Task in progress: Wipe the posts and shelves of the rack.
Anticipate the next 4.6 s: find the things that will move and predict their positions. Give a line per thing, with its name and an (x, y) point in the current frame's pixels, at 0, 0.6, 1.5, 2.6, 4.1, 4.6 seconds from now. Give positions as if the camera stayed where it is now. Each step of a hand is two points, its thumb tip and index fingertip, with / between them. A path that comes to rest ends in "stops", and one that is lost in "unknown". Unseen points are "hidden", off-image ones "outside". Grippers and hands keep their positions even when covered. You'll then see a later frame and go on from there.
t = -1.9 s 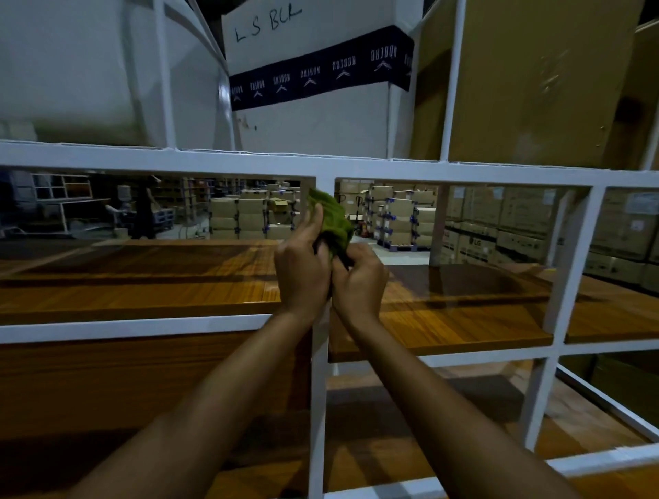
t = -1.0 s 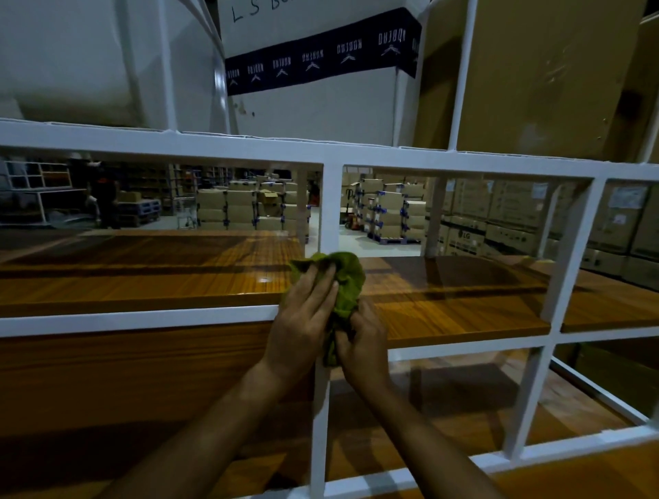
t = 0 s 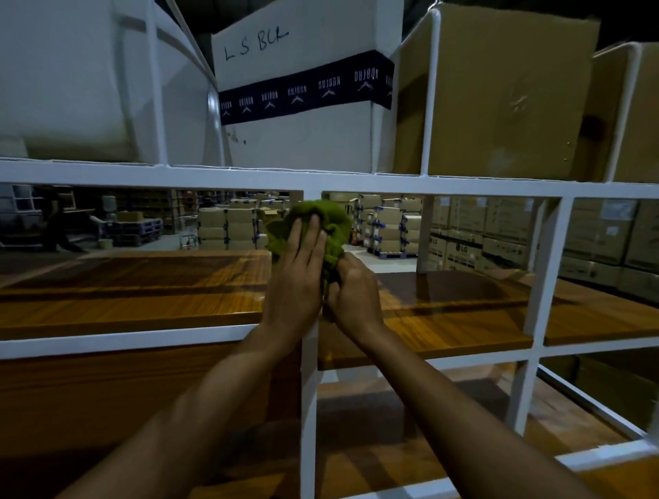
green cloth: (315, 237) (366, 352) (369, 339) (375, 357) (403, 342) (408, 345)
left hand: (320, 267)/(320, 230) (368, 353)/(357, 347) (375, 338)/(364, 322) (369, 373)/(366, 346) (419, 358)/(394, 341) (399, 374)/(398, 332)
right hand: (340, 282)/(327, 276) (380, 345)/(369, 320) (375, 333)/(372, 333) (384, 374)/(375, 345) (409, 330)/(406, 334) (428, 365)/(418, 334)

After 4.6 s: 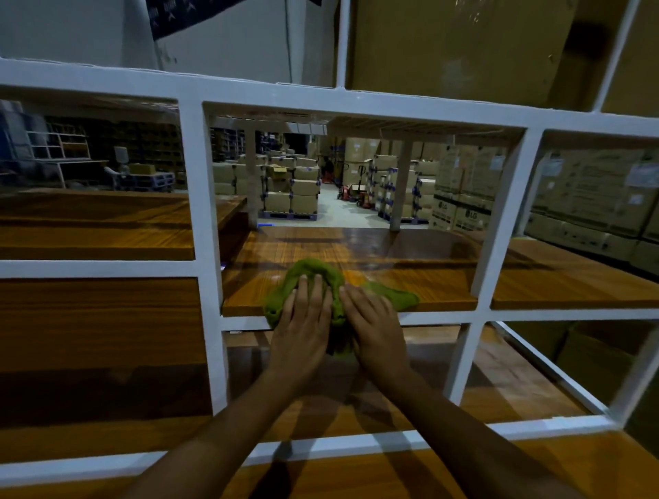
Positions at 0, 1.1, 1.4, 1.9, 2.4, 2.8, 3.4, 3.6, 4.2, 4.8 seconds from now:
green cloth: (333, 298) (387, 298) (283, 301) (304, 305) (418, 305) (475, 303) (485, 273) (492, 253) (518, 153) (497, 234)
left hand: (322, 328)/(322, 283) (367, 325)/(376, 287) (268, 331)/(270, 289) (295, 336)/(288, 295) (411, 327)/(402, 294) (479, 324)/(465, 290) (482, 283)/(492, 272) (488, 263)/(501, 253) (509, 170)/(520, 160) (488, 246)/(490, 223)
right hand: (351, 321)/(343, 286) (401, 328)/(400, 292) (303, 331)/(288, 299) (327, 328)/(313, 300) (436, 327)/(430, 299) (476, 325)/(485, 295) (497, 285)/(498, 260) (504, 266)/(505, 239) (535, 170)/(531, 139) (514, 251)/(514, 219)

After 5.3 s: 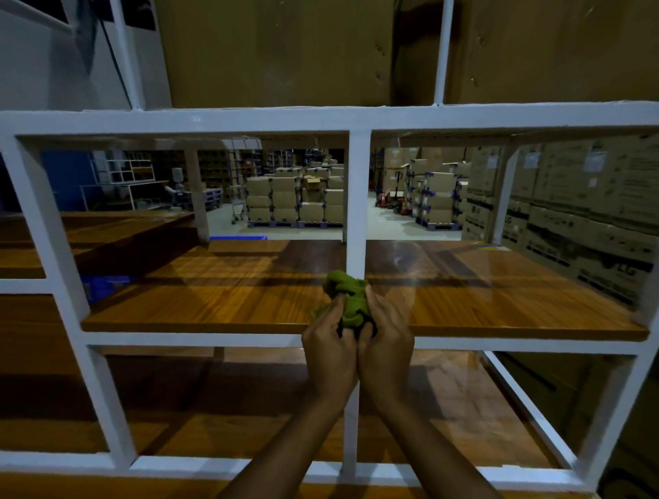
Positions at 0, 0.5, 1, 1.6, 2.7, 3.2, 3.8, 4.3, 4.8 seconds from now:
green cloth: (351, 300) (357, 216) (362, 180) (357, 273) (418, 320) (429, 333) (432, 339) (431, 339) (460, 337)
left hand: (345, 318)/(352, 296) (345, 233)/(346, 203) (346, 200)/(345, 168) (365, 293)/(346, 263) (418, 334)/(416, 312) (423, 346)/(430, 294) (436, 346)/(439, 305) (416, 355)/(449, 294) (456, 347)/(458, 292)
right hand: (370, 316)/(371, 285) (379, 231)/(372, 203) (382, 200)/(374, 173) (375, 285)/(364, 274) (437, 339)/(431, 316) (460, 349)/(454, 311) (467, 337)/(460, 333) (456, 331)/(454, 309) (465, 339)/(463, 301)

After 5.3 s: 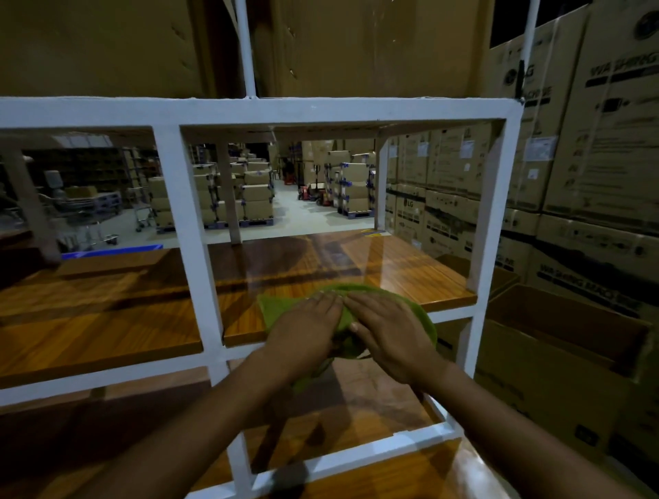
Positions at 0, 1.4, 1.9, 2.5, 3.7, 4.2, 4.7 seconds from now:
green cloth: (345, 323) (399, 295) (391, 278) (373, 266) (451, 314) (481, 300) (479, 275)
left hand: (342, 335)/(345, 286) (381, 324)/(374, 305) (390, 330)/(382, 299) (391, 329)/(379, 306) (452, 316)/(450, 291) (479, 294)/(476, 292) (481, 270)/(487, 271)
right hand: (353, 318)/(346, 297) (382, 272)/(391, 260) (381, 263)/(381, 256) (361, 264)/(363, 251) (472, 323)/(480, 319) (498, 286)/(502, 283) (487, 289)/(484, 280)

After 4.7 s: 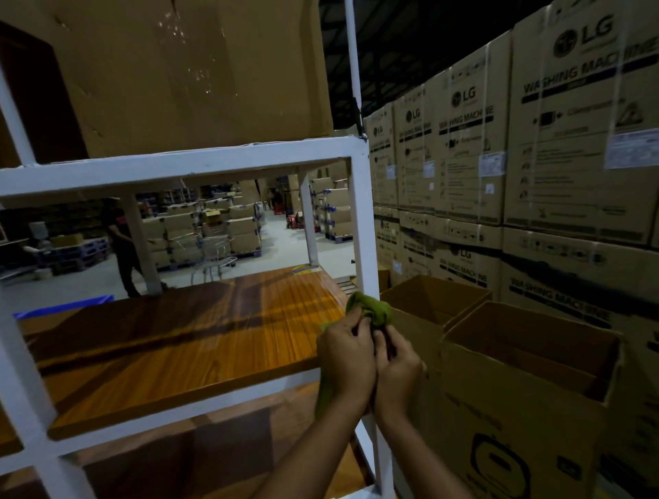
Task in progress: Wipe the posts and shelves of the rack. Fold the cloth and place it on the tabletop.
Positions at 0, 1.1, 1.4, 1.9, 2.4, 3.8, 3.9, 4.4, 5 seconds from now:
green cloth: (368, 319) (362, 169) (365, 236) (371, 302) (359, 183) outside outside outside outside
left hand: (364, 315)/(373, 315) (354, 178)/(366, 187) (364, 248)/(372, 245) (369, 313)/(381, 319) (354, 195)/(367, 211) outside outside outside outside
right hand: (379, 333)/(378, 323) (373, 185)/(362, 188) (377, 259)/(368, 255) (381, 324)/(371, 317) (379, 199)/(368, 210) outside outside outside outside

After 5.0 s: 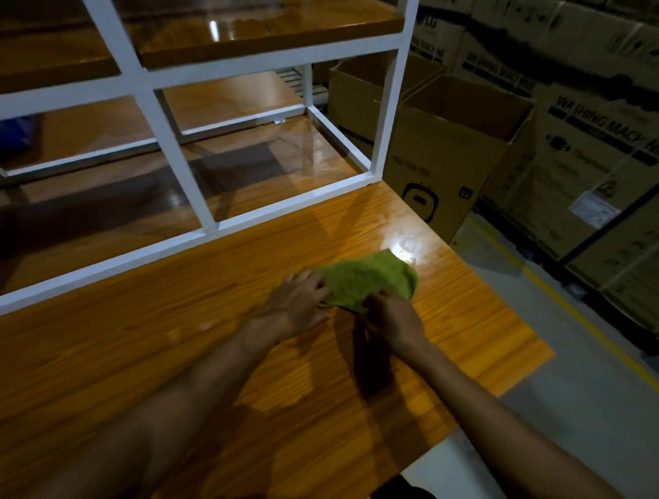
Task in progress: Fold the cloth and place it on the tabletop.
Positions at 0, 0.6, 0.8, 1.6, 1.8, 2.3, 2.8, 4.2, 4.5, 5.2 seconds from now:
green cloth: (366, 281) (347, 290) (377, 286) (411, 240) (414, 218) (397, 260) (391, 292) (407, 266) (425, 264) (434, 266)
left hand: (326, 312)/(328, 289) (342, 253)/(340, 258) (341, 251)/(334, 256) (362, 226)/(365, 223) (332, 203)/(342, 198) (319, 288)/(333, 276) (300, 329)/(316, 322) (353, 234)/(353, 226) (469, 264)/(462, 244) (409, 259)/(418, 232)
right hand: (365, 320)/(365, 308) (374, 269)/(379, 268) (401, 266)/(408, 255) (451, 199)/(441, 190) (472, 170)/(465, 162) (465, 285)/(460, 278) (485, 320)/(482, 321) (455, 275)/(459, 282) (465, 272)/(467, 271) (456, 249)/(477, 256)

